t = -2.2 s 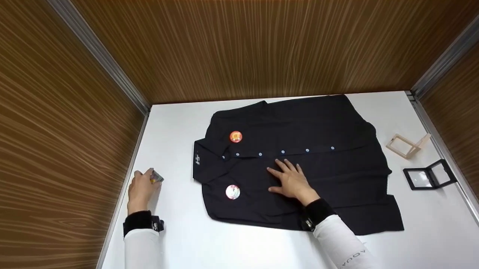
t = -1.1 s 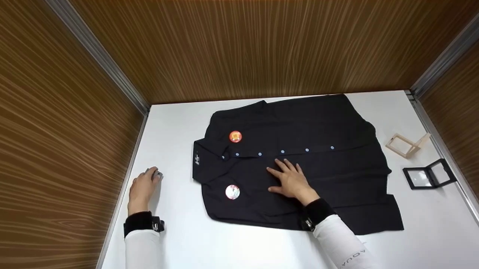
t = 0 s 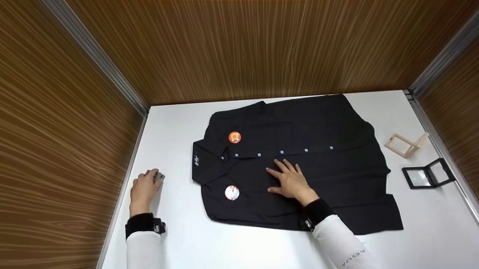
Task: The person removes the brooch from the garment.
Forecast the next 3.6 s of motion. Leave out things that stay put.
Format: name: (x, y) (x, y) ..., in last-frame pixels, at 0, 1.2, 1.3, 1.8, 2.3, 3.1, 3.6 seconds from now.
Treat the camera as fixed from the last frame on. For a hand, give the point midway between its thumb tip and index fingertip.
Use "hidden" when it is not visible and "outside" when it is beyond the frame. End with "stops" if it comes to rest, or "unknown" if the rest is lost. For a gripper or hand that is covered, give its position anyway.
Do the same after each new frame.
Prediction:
gray square display case with colorful badge: (156, 176) (156, 178) (156, 178) (148, 179) (144, 183) stops
left hand: (163, 173) (165, 176) (165, 176) (157, 176) (169, 171) (226, 172) (226, 164)

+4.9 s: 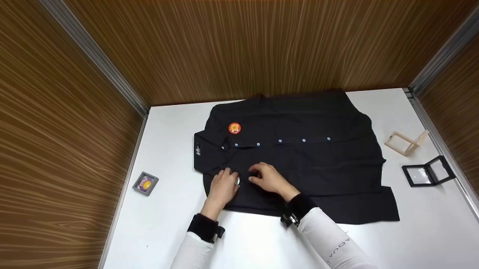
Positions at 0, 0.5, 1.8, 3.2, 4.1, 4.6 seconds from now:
round white and red patterned brooch: (236, 180) (235, 179) (228, 174) (227, 179) stops
left hand: (241, 179) (241, 179) (231, 171) (228, 176) stops
right hand: (253, 173) (254, 177) (251, 178) (236, 176) stops

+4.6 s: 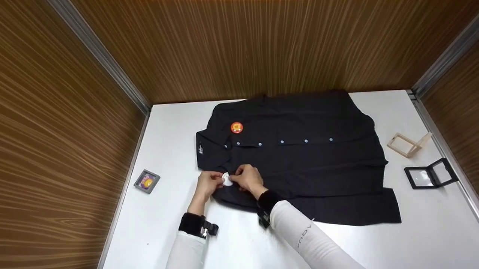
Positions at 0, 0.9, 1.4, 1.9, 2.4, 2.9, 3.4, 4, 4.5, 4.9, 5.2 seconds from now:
round white and red patterned brooch: (227, 179) (227, 180) (227, 179) (226, 180) (226, 181) (226, 182) (227, 186) (222, 196) (216, 205) (212, 207) (218, 191)
left hand: (228, 177) (228, 177) (228, 177) (227, 177) (226, 177) (226, 177) (227, 180) (223, 186) (218, 194) (215, 194) (220, 180)
right hand: (237, 176) (237, 176) (237, 177) (239, 180) (239, 181) (247, 177) unknown

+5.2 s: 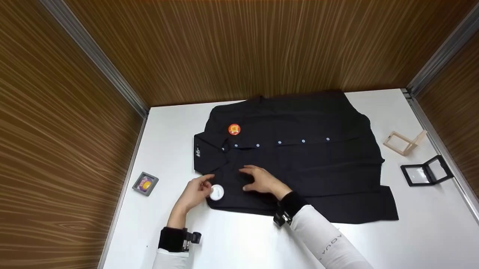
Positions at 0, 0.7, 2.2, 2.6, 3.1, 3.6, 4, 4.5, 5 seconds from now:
round white and red patterned brooch: (216, 192) (236, 168) (245, 165) (245, 165) (245, 165) (244, 166) (245, 166) (246, 168) (249, 167)
left hand: (218, 181) (235, 163) (244, 160) (245, 160) (245, 161) (244, 161) (244, 162) (246, 164) (250, 168)
right hand: (245, 178) (247, 166) (250, 162) (251, 162) (250, 162) (250, 162) (250, 162) (252, 162) (256, 162)

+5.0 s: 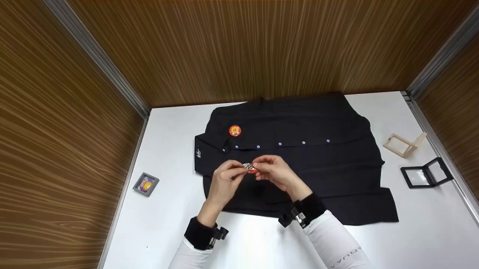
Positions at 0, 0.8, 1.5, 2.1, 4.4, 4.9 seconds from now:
round white and red patterned brooch: (250, 168) (274, 169) (328, 154) (375, 146) hidden (402, 148)
left hand: (251, 169) (253, 175) (245, 182) (244, 183) unknown
right hand: (257, 163) (282, 165) (337, 153) (381, 146) unknown

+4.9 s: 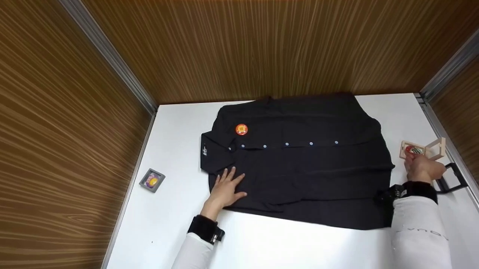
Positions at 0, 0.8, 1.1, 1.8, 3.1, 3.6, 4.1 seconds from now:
right hand: (420, 152) (449, 138) (433, 153) (415, 149) (407, 155) stops

